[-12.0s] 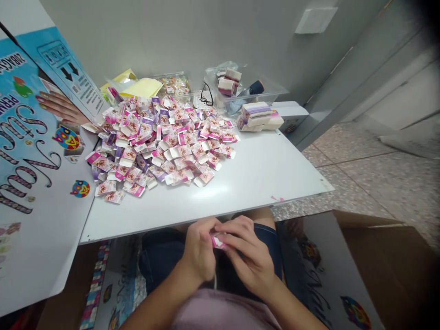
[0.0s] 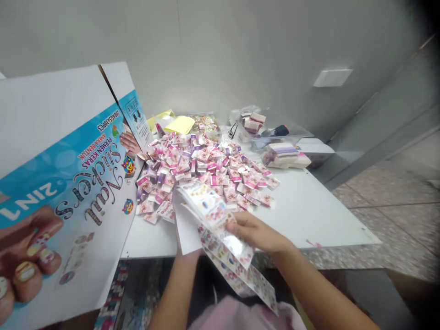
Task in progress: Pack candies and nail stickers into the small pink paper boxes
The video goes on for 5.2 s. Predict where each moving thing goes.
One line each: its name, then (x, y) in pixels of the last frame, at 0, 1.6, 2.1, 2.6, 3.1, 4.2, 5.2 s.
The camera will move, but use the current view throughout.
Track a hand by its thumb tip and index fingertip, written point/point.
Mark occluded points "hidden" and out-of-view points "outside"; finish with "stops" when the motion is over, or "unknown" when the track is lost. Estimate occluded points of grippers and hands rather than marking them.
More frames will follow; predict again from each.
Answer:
stack of nail sticker sheets: (219, 234) (226, 246) (230, 250) (230, 238) (238, 224) (292, 224) (306, 218)
right hand: (229, 228)/(224, 238) (244, 244)/(236, 259) (263, 281)/(252, 293) (260, 274)/(245, 283) (266, 264)/(253, 245) (316, 215)/(314, 217) (380, 192)/(359, 197)

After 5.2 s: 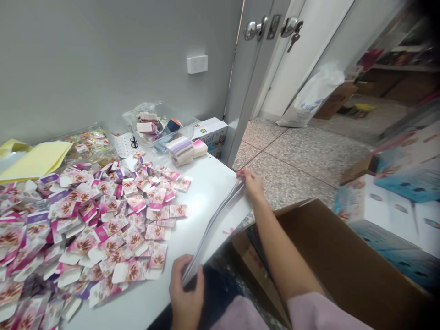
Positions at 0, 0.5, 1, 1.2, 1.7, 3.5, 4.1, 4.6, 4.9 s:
stack of nail sticker sheets: (212, 223) (213, 230) (214, 230) (209, 234) (184, 271) (144, 314) (199, 249) (197, 239) (200, 240)
left hand: (197, 268)/(192, 261) (193, 260)/(194, 255) (189, 262)/(191, 260) (188, 261)/(189, 259) (158, 279)/(156, 274) outside (190, 267)/(190, 254) (191, 260)/(187, 245) (192, 264)/(190, 248)

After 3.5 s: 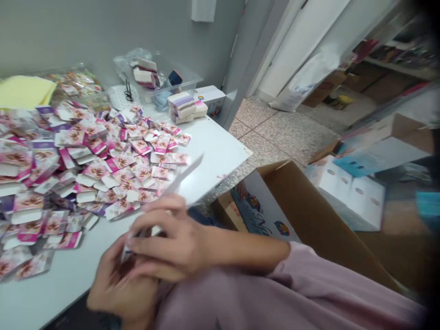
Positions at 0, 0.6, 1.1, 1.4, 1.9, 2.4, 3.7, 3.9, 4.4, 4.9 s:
stack of nail sticker sheets: (165, 197) (197, 181) (197, 174) (199, 176) (195, 175) (196, 177) (198, 178) (200, 174) (200, 177) (193, 184)
left hand: (148, 234)/(133, 226) (190, 193)/(190, 184) (190, 189)/(188, 178) (191, 192)/(190, 180) (191, 191)/(194, 179) (193, 190)/(193, 187) (188, 188)/(187, 184) (188, 188)/(189, 186) (192, 186)/(192, 182) (194, 189)/(188, 181)
right hand: (129, 276)/(128, 240) (207, 173)/(204, 175) (203, 179)/(200, 161) (206, 168)/(203, 164) (199, 174)/(203, 173) (204, 190)/(193, 166) (203, 176)/(200, 168) (207, 171)/(205, 160) (209, 170)/(209, 168) (200, 176)/(203, 180)

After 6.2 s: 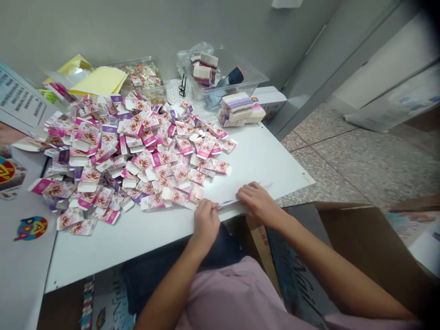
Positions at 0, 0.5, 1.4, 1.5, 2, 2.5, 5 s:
stack of nail sticker sheets: (231, 202) (230, 206) (191, 224) (176, 240) (115, 257) (84, 246) hidden
left hand: (214, 207)/(219, 211) (213, 211)/(219, 215) (187, 251)/(189, 243) (165, 263)/(171, 263) (84, 271)/(55, 272) (123, 252)/(99, 251) unknown
right hand: (244, 198)/(242, 205) (244, 201)/(241, 207) (189, 229)/(186, 219) (175, 244)/(176, 227) (138, 253)/(130, 250) (130, 255)/(118, 235) (136, 97)/(141, 98)

